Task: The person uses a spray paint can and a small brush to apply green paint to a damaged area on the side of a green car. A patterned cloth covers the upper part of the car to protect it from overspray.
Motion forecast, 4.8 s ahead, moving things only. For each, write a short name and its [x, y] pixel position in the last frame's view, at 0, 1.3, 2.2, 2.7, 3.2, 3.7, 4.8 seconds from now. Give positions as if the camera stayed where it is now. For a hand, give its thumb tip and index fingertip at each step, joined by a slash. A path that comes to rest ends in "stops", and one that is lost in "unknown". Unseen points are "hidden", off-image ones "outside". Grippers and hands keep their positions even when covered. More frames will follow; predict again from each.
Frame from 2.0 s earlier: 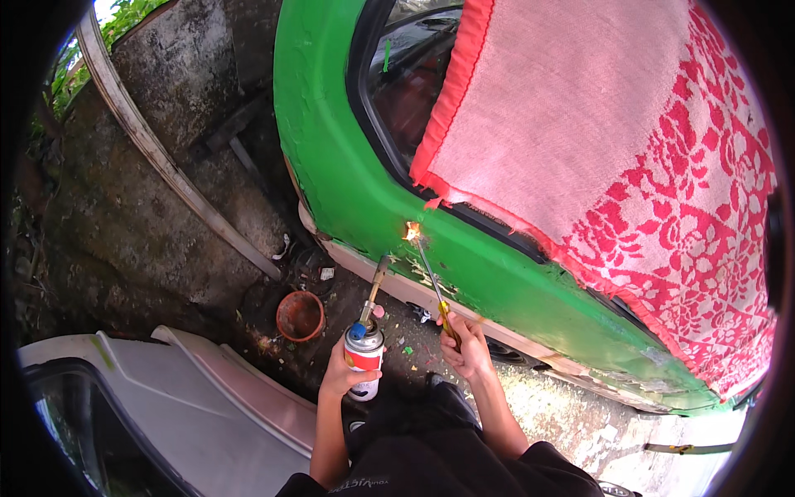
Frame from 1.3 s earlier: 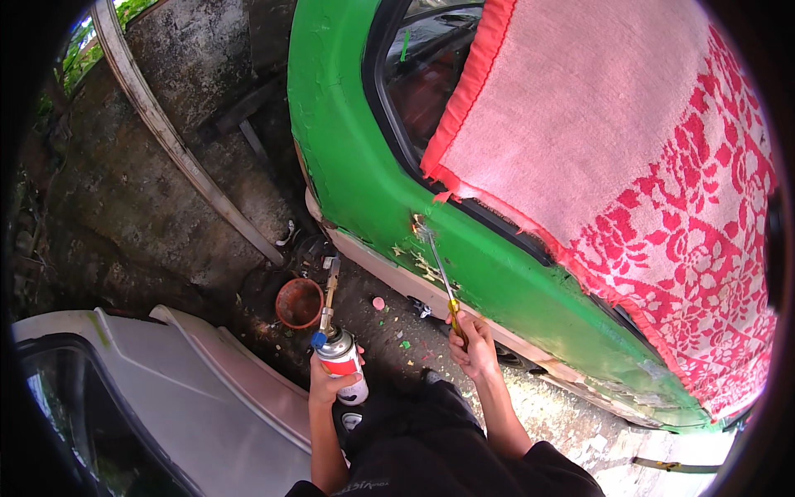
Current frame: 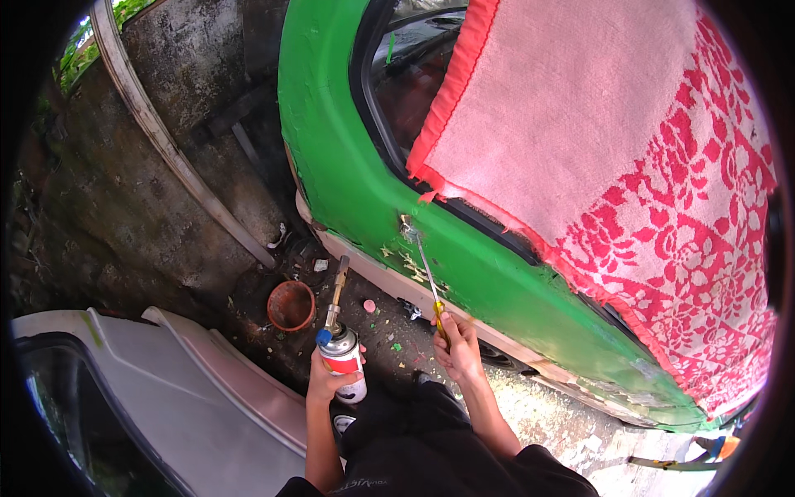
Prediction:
red and white gas canister with blowtorch head: [339, 348] [369, 350] [349, 343] [314, 348] [323, 352] [328, 347] [338, 342]
left hand: [363, 378]/[352, 342] [390, 381]/[382, 344] [370, 373]/[361, 336] [338, 371]/[323, 337] [351, 376]/[334, 345] [355, 370]/[338, 339] [363, 363]/[351, 331]
right hand: [447, 313]/[434, 324] [454, 305]/[434, 301] [443, 330]/[449, 305] [445, 312]/[446, 299] [446, 312]/[448, 302] [443, 309]/[444, 302] [449, 296]/[450, 300]

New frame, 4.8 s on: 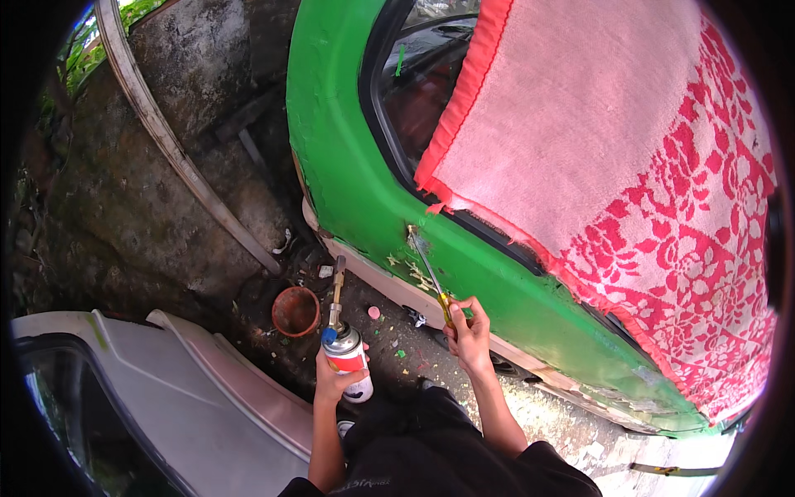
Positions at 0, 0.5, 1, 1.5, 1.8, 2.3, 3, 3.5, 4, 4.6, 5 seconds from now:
red and white gas canister with blowtorch head: [343, 348] [349, 352] [368, 358] [369, 348] [364, 345] [357, 342] [333, 360] [342, 372] [349, 361] stops
yellow-handled screwdriver: [440, 293] [445, 303] [441, 304] [430, 304] [439, 313] [428, 308] [442, 305] [433, 299] [430, 294] [439, 290] [454, 284]
left hand: [367, 369]/[356, 338] [373, 378]/[360, 345] [386, 387]/[378, 352] [380, 380]/[377, 343] [373, 378]/[372, 342] [368, 375]/[368, 338] [359, 382]/[342, 352] [372, 390]/[353, 362] [378, 380]/[356, 353] stops
right hand: [454, 305]/[454, 309] [456, 314]/[455, 319] [452, 318]/[451, 320] [440, 321]/[438, 322] [449, 328]/[434, 330] [434, 323]/[417, 321] [450, 316]/[435, 320] [445, 311]/[432, 320] [438, 305]/[427, 316] [451, 302]/[436, 300] [463, 298]/[461, 288]

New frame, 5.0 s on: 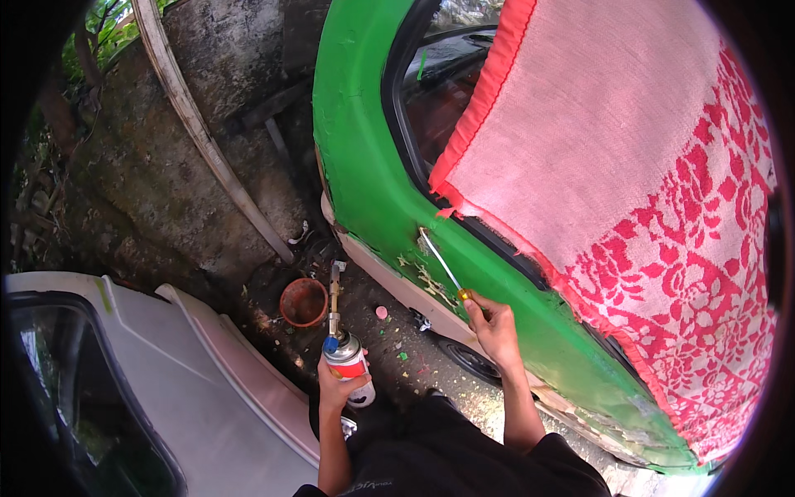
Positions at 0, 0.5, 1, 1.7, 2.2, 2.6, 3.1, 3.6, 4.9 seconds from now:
red and white gas canister with blowtorch head: [344, 355] [343, 352] [339, 354] [328, 348] [322, 357] [325, 351] [327, 354] [327, 353] [338, 349]
yellow-handled screwdriver: [460, 290] [465, 293] [478, 287] [459, 252] [431, 256] [454, 246] [450, 247] [432, 249] [440, 240]
left hand: [369, 376]/[354, 346] [369, 373]/[349, 341] [362, 377]/[347, 347] [355, 369]/[336, 338] [349, 375]/[328, 345] [351, 372]/[332, 341] [351, 374]/[332, 344] [352, 374]/[332, 343] [361, 372]/[343, 339]
right hand: [466, 304]/[466, 294] [475, 307]/[474, 291] [474, 271]/[492, 266] [487, 233]/[480, 265] [467, 244]/[462, 276] [504, 233]/[494, 267] [507, 237]/[497, 272] [474, 229]/[469, 265] [482, 220]/[476, 258]

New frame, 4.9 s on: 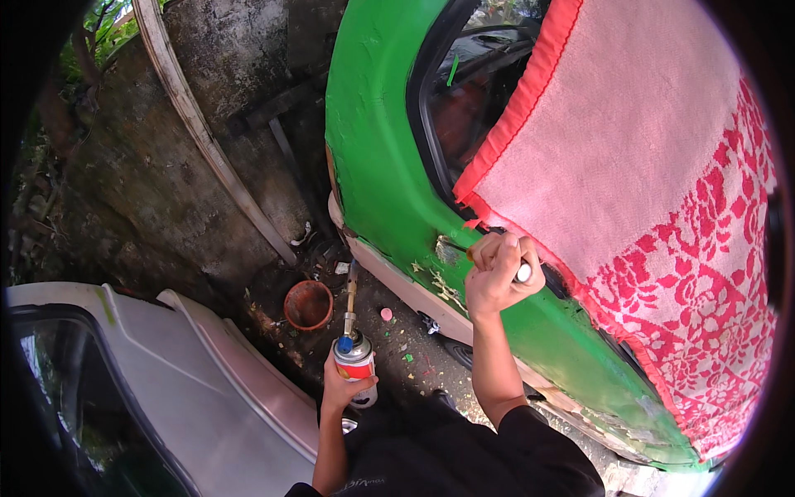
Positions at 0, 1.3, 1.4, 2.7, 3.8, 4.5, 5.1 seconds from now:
red and white gas canister with blowtorch head: [354, 358] [339, 364] [340, 364] [343, 361] [342, 362] [366, 366] [375, 374]
yellow-handled screwdriver: [470, 252] [463, 257] [468, 260] [466, 257] [470, 272] [469, 311] [459, 328]
left hand: [378, 380]/[358, 348] [366, 384]/[344, 357] [365, 384]/[343, 357] [369, 381]/[348, 354] [367, 381]/[345, 352] [388, 388]/[369, 357] [397, 398]/[379, 366]
right hand: [512, 233]/[504, 270] [511, 238]/[502, 272] [513, 240]/[505, 274] [514, 244]/[502, 276] [504, 252]/[499, 274] [484, 319]/[492, 313] [460, 355]/[451, 342]

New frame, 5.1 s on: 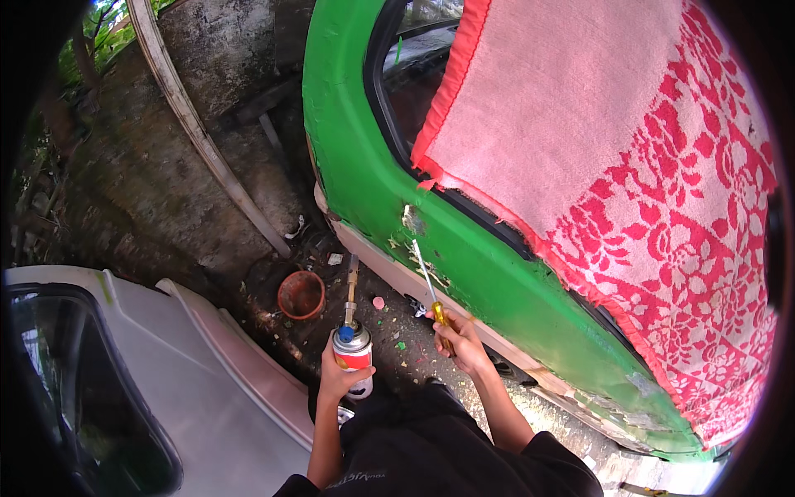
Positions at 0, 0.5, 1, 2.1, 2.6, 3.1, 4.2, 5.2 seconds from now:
red and white gas canister with blowtorch head: [353, 347] [395, 337] [378, 331] [348, 344] [344, 349] [342, 347] [339, 342] [372, 333]
left hand: [374, 371]/[356, 339] [412, 362]/[399, 330] [394, 356]/[384, 322] [371, 367]/[356, 336] [368, 373]/[353, 341] [363, 369]/[348, 339] [359, 365]/[345, 334] [384, 363]/[382, 328]
right hand: [435, 327]/[428, 315] [448, 314]/[447, 296] [448, 306]/[450, 301] [444, 303]/[445, 301] [446, 305]/[448, 303] [441, 303]/[443, 300] stops

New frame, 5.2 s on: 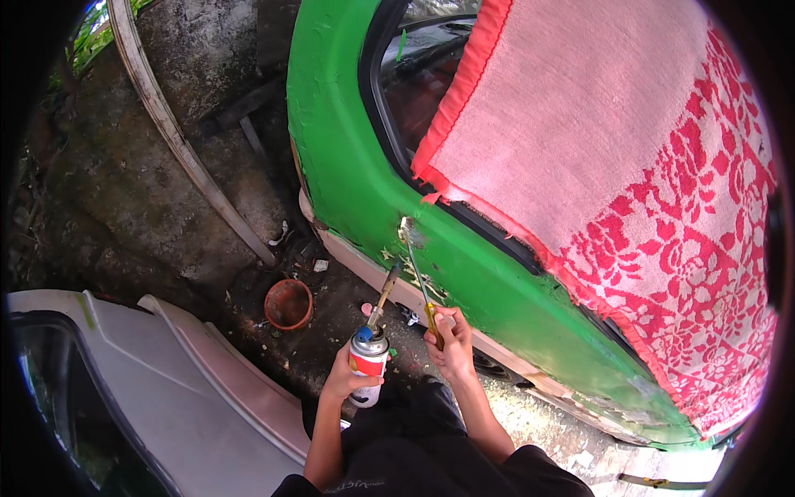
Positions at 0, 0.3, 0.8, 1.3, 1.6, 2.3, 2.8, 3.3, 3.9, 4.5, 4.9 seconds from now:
red and white gas canister with blowtorch head: [369, 352] [369, 345] [367, 342] [368, 343] [340, 352] [313, 359] [325, 364] [336, 369] [343, 367] [343, 364] [352, 363]
left hand: [384, 383]/[379, 346] [382, 378]/[379, 341] [380, 373]/[377, 336] [380, 376]/[377, 340] [361, 382]/[349, 347] [339, 382]/[322, 351] [350, 384]/[335, 354] [362, 390]/[346, 361] [370, 393]/[353, 361] [368, 389]/[352, 355] [373, 390]/[359, 355]
right hand: [443, 315]/[440, 311] [446, 317]/[442, 314] [442, 318]/[440, 315] [446, 320]/[443, 318] [447, 321]/[446, 318] [441, 313]/[438, 311] [440, 312]/[438, 311] [444, 316]/[433, 318] [445, 320]/[425, 316] [442, 310]/[425, 321] [441, 309]/[422, 309]

